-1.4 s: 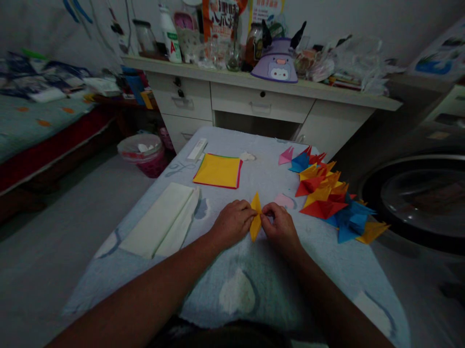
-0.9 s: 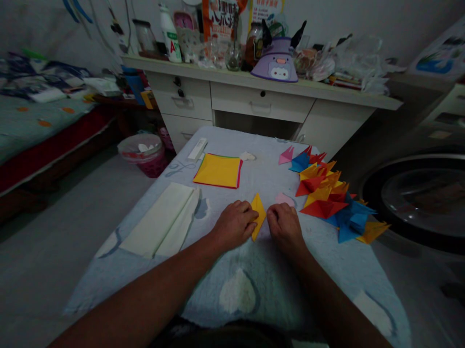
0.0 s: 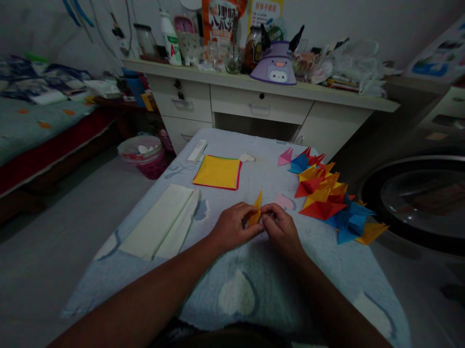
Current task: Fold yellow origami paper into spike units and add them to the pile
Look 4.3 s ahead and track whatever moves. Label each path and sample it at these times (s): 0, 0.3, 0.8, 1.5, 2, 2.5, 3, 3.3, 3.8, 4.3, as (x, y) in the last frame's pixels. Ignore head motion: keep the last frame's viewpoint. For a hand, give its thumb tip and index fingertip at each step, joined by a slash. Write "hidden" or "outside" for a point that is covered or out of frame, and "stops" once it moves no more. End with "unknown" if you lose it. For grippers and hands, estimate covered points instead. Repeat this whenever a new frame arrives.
left hand: (263, 226)/(259, 216) (256, 216)/(251, 212) (250, 210)/(247, 207) (247, 214)/(253, 208) (246, 217)/(252, 211) (242, 226)/(252, 217) (247, 216)/(250, 216) (245, 213)/(250, 208) (245, 212)/(250, 211) (246, 218)/(252, 217)
right hand: (264, 217)/(260, 214) (264, 222)/(254, 212) (266, 213)/(267, 207) (264, 218)/(260, 212) (263, 221)/(256, 214) (262, 223)/(255, 214) (261, 217)/(257, 214) (265, 217)/(259, 212) (261, 220)/(252, 214) (265, 224)/(253, 216)

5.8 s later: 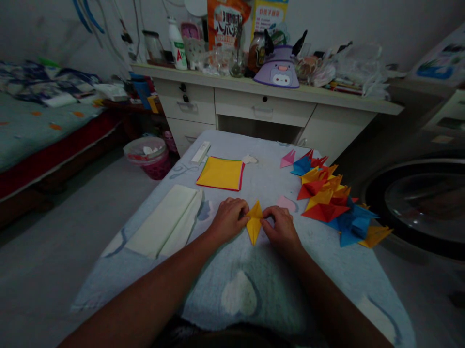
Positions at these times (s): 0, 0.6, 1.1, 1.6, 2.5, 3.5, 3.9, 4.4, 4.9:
folded yellow origami paper: (254, 221) (262, 218) (265, 222) (266, 226) (258, 213) (261, 212) (267, 213) stops
left hand: (247, 217)/(246, 216) (256, 217)/(253, 204) (254, 222)/(262, 217) (255, 224)/(262, 221) (260, 218)/(259, 215) (264, 220)/(263, 217) (264, 217)/(266, 226) (263, 216)/(268, 225) (262, 224)/(267, 224)
right hand: (264, 220)/(263, 218) (268, 216)/(272, 211) (270, 218)/(275, 214) (267, 219)/(271, 217) (266, 216)/(270, 215) (266, 218)/(265, 216) (269, 214)/(270, 214) (270, 214)/(271, 215) (268, 217)/(268, 217)

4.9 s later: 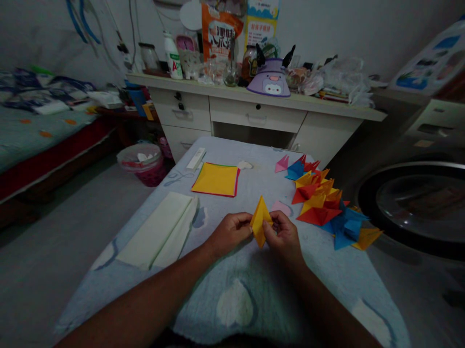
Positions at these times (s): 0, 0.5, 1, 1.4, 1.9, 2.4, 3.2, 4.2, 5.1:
folded yellow origami paper: (260, 220) (257, 221) (255, 225) (255, 225) (256, 227) (261, 224) (245, 214) (251, 228) (251, 232)
left hand: (256, 230)/(262, 229) (259, 230)/(256, 225) (258, 234)/(254, 208) (257, 230)/(254, 218) (261, 231)/(258, 225) (254, 229)/(250, 228) (253, 216)/(251, 211) (249, 227)/(249, 215) (248, 235)/(249, 234)
right hand: (262, 222)/(263, 222) (261, 226)/(258, 226) (258, 229)/(256, 228) (259, 227)/(259, 225) (258, 225)/(259, 226) (269, 218)/(272, 219) (256, 228)/(261, 230) (258, 227)/(261, 230) (256, 231)/(247, 218)

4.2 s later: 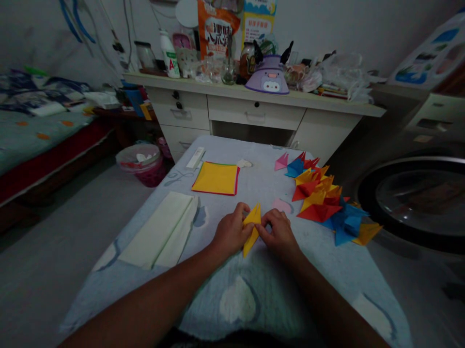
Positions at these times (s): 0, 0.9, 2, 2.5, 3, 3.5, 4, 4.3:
left hand: (250, 225)/(250, 213) (249, 233)/(250, 233) (249, 231)/(251, 227) (241, 230)/(249, 222) (239, 225)/(249, 223) (236, 231)/(249, 222) (249, 224)/(245, 223) (247, 224)/(244, 218)
right hand: (258, 225)/(262, 228) (257, 230)/(248, 216) (257, 230)/(253, 218) (249, 240)/(253, 219) (261, 232)/(254, 221) (259, 231)/(255, 230) (260, 224)/(260, 226) (258, 225)/(261, 226)

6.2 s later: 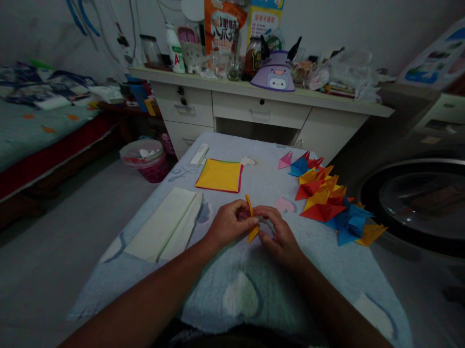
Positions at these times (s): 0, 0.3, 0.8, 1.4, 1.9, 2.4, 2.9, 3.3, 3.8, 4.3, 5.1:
left hand: (258, 220)/(252, 216) (257, 220)/(248, 215) (253, 216)/(250, 208) (249, 219)/(254, 219) (244, 219)/(251, 219) (251, 220)/(248, 221) (249, 218)/(248, 216) (250, 219)/(258, 211) (252, 220)/(257, 206) (252, 219)/(256, 203) (252, 213)/(250, 201)
right hand: (260, 232)/(254, 215) (262, 234)/(258, 208) (266, 220)/(268, 206) (267, 230)/(260, 223) (262, 227)/(258, 224) (265, 218)/(263, 220) (262, 218)/(264, 219) (263, 219)/(261, 217) (260, 219)/(261, 217) (258, 218)/(263, 216) (270, 220)/(264, 212)

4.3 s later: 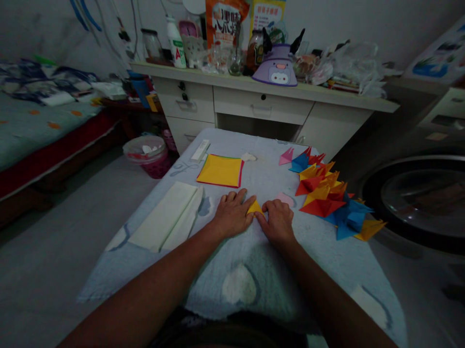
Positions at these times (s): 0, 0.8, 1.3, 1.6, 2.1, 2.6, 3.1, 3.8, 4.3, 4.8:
folded yellow origami paper: (254, 207) (256, 209) (255, 218) stops
left hand: (252, 214)/(256, 197) (252, 207)/(250, 196) (252, 217)/(250, 211) (253, 216)/(252, 213) (256, 214)/(256, 216) (258, 216)/(258, 218) (259, 215)/(261, 217) (261, 216)/(261, 219) stops
right hand: (257, 213)/(263, 211) (270, 214)/(264, 207) (266, 218)/(264, 214) (267, 218)/(264, 215) (265, 218)/(263, 214) (265, 214)/(265, 213) (264, 215)/(265, 215) (267, 215)/(266, 218) stops

